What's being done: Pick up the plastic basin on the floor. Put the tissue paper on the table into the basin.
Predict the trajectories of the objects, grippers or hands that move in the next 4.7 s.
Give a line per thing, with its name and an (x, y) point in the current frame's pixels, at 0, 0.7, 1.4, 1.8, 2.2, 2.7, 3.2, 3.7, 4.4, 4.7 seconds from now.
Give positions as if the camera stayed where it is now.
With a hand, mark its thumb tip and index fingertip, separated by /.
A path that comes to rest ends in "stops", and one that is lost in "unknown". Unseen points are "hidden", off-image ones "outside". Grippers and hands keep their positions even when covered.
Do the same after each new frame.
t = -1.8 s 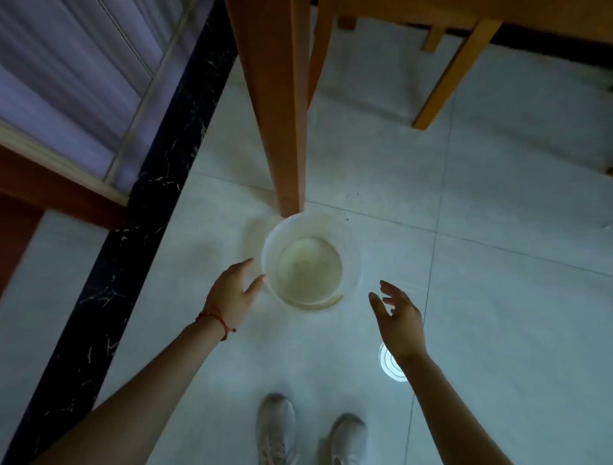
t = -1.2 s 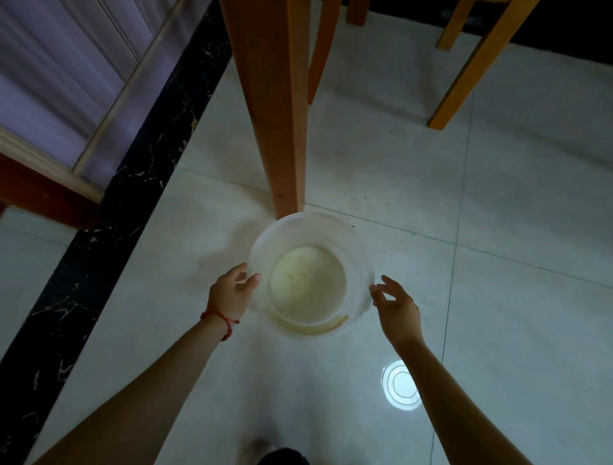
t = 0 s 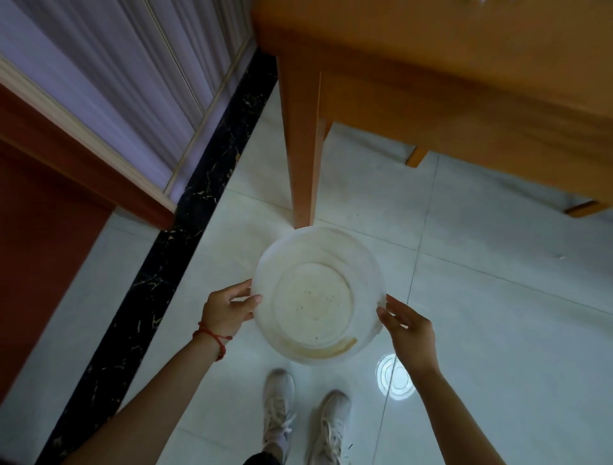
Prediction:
translucent plastic basin: (318, 294) (295, 304) (349, 222) (408, 188) (423, 177) (417, 180) (429, 181) (435, 180) (374, 203) (275, 222)
crumpled white tissue: hidden outside outside outside outside outside outside (491, 8) (357, 186) (293, 198)
left hand: (260, 296)/(257, 278) (175, 299)/(179, 263) (209, 236)/(208, 213) (267, 242)/(247, 226) (291, 241)/(263, 226) (301, 232)/(274, 219) (305, 235)/(280, 219) (315, 239)/(286, 224) (247, 304)/(215, 282) (141, 342)/(123, 318)
right hand: (377, 309)/(381, 296) (447, 317)/(442, 287) (520, 211)/(503, 198) (528, 155)/(505, 155) (526, 139)/(502, 140) (564, 60)/(538, 59) outside (497, 6)/(474, 25) (501, 72)/(474, 45) (410, 121)/(387, 125)

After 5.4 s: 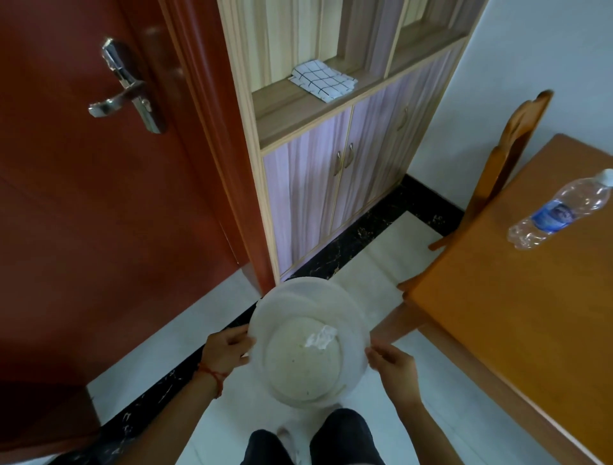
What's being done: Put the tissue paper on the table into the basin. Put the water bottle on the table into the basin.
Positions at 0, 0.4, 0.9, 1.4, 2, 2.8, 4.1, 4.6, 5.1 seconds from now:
translucent plastic basin: (309, 341) (328, 280) (361, 224) (392, 205) (421, 205) (424, 208) (410, 206) (406, 200) (398, 209)
clear water bottle with blue label: (556, 214) (556, 214) (556, 214) (556, 214) (556, 214) (556, 214) (421, 200) (410, 207) (403, 209)
crumpled white tissue: (321, 337) (341, 277) (371, 227) (400, 212) (426, 213) (428, 212) hidden hidden (413, 218)
left hand: (254, 341)/(252, 327) (282, 274)/(279, 265) (320, 210)/(321, 206) (367, 180)/(369, 179) (399, 179)/(402, 178) (408, 174)/(412, 174) (398, 175)/(402, 175) (387, 172)/(394, 172) (373, 180)/(376, 179)
right hand: (368, 351)/(367, 346) (381, 288)/(381, 284) (406, 239)/(405, 237) (420, 232)/(425, 235) (447, 233)/(449, 228) (552, 191)/(612, 213) (445, 196)/(462, 201) (437, 224)/(441, 229) (434, 232)/(439, 234)

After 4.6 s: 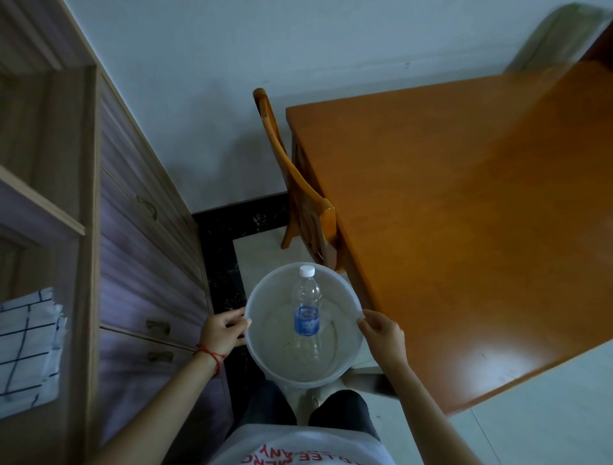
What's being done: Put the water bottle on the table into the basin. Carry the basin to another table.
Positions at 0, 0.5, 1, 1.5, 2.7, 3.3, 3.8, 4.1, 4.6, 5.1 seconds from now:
translucent plastic basin: (304, 325) (316, 350) (331, 410) outside outside outside outside outside outside outside
clear water bottle with blue label: (306, 316) (316, 340) (334, 398) (363, 464) outside outside outside outside outside outside
crumpled white tissue: hidden (337, 339) (359, 398) outside hidden hidden hidden hidden hidden hidden
left hand: (248, 321)/(249, 306) (257, 359)/(251, 346) (269, 426)/(260, 406) outside/(289, 448) outside outside outside outside outside outside
right hand: (358, 318)/(359, 310) (370, 332)/(367, 321) (390, 388)/(385, 377) outside outside outside outside outside outside outside

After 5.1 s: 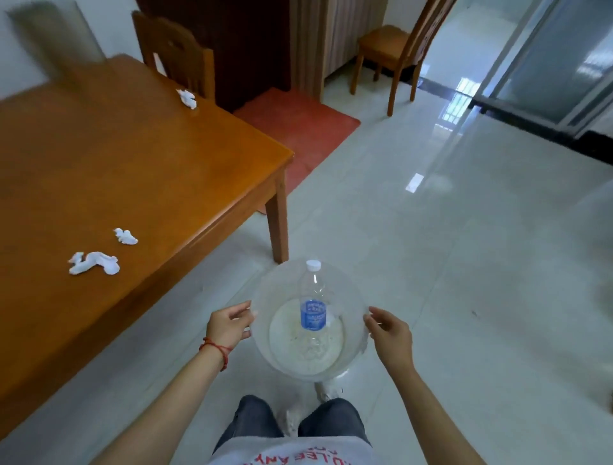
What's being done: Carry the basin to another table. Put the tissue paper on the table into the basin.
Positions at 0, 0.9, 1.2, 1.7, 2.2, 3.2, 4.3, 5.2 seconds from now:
translucent plastic basin: (309, 320) (228, 320) (197, 323) (185, 316) (192, 320) (183, 324) (179, 325) (194, 326)
clear water bottle with blue label: (313, 311) (225, 314) (193, 318) (182, 308) (185, 313) (181, 317) (171, 321) (189, 319)
crumpled white tissue: hidden (242, 300) (210, 304) (195, 293) (196, 296) hidden (179, 303) (203, 303)
small white tissue wad: (125, 237) (125, 237) (125, 237) (125, 237) (125, 237) (149, 300) hidden hidden
long twisted white tissue: (95, 261) (95, 261) (95, 261) (95, 261) (95, 261) (95, 261) (99, 264) (191, 366)
left hand: (255, 312)/(249, 302) (176, 369)/(166, 361) (143, 373)/(136, 367) (137, 365)/(130, 364) (141, 374)/(133, 374) (136, 379)/(128, 382) (133, 386)/(123, 389) (140, 378)/(134, 372)
right hand: (366, 316)/(366, 308) (264, 275)/(261, 273) (233, 276)/(230, 275) (213, 267)/(212, 266) (138, 230)/(135, 221) (148, 310)/(135, 304) (103, 264)/(93, 258) (213, 281)/(210, 265)

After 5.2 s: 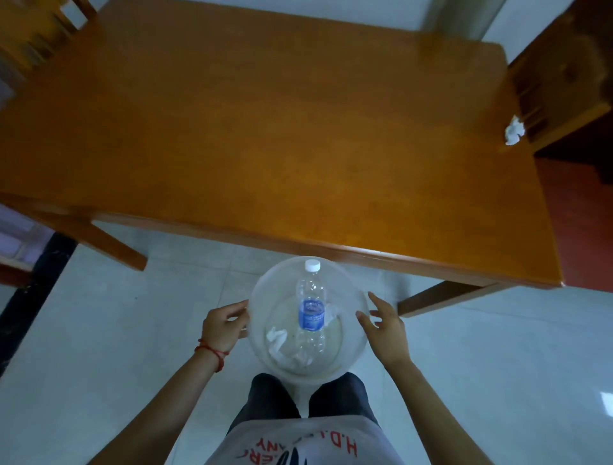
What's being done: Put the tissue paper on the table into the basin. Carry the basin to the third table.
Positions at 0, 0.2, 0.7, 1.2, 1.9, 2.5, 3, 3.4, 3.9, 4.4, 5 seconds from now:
translucent plastic basin: (308, 321) (316, 334) (380, 395) outside outside outside outside outside outside outside (612, 188)
clear water bottle with blue label: (311, 312) (321, 325) (389, 388) outside outside outside outside outside outside outside (608, 183)
crumpled white tissue: (331, 314) (342, 330) (407, 407) outside outside outside outside outside outside outside outside
long twisted white tissue: (278, 344) (282, 356) (339, 397) outside outside outside outside outside outside outside outside
left hand: (250, 311)/(252, 300) (261, 315)/(265, 304) (335, 343)/(338, 331) (440, 432)/(439, 409) outside outside outside outside outside outside/(604, 194) (603, 210)/(583, 213)
right hand: (356, 311)/(367, 293) (375, 331)/(374, 320) (448, 432)/(445, 417) outside outside outside outside outside outside outside outside/(607, 154)

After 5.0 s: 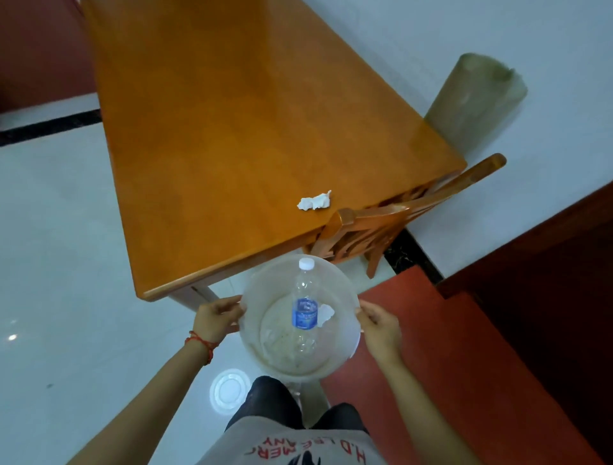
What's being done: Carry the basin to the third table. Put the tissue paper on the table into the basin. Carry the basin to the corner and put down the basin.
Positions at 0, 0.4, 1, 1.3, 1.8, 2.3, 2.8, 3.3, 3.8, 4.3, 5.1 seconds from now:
translucent plastic basin: (300, 318) (291, 300) (293, 299) (294, 298) (297, 297) (299, 296) (296, 299) (282, 314) (236, 362) outside outside
clear water bottle with blue label: (305, 311) (293, 292) (294, 289) (295, 289) (296, 286) (299, 286) (300, 297) (280, 304) (232, 351) outside outside
crumpled white tissue: (326, 313) (312, 290) (311, 283) (312, 282) (312, 279) (315, 278) (306, 285) (297, 292) (248, 331) (114, 434) outside
long twisted white tissue: (272, 338) (263, 321) (267, 318) (271, 319) (273, 319) (278, 319) (276, 325) (270, 350) (237, 405) outside outside
crumpled white tissue: (315, 201) (315, 201) (315, 201) (315, 201) (311, 202) (304, 188) (282, 282) (277, 339) (237, 394) outside outside
left hand: (243, 303)/(244, 297) (235, 291)/(234, 286) (240, 298)/(236, 292) (240, 300)/(236, 294) (242, 303)/(238, 297) (244, 304)/(241, 300) (241, 310)/(236, 305) (228, 338)/(222, 334) (181, 417)/(174, 412) outside outside
right hand: (355, 310)/(354, 301) (343, 288)/(338, 279) (337, 264)/(334, 249) (330, 188)/(329, 169) (312, 206)/(303, 191) (299, 193)/(292, 181) (284, 287)/(272, 269) (312, 267)/(307, 249) (266, 307)/(260, 300) (143, 394)/(140, 385) outside

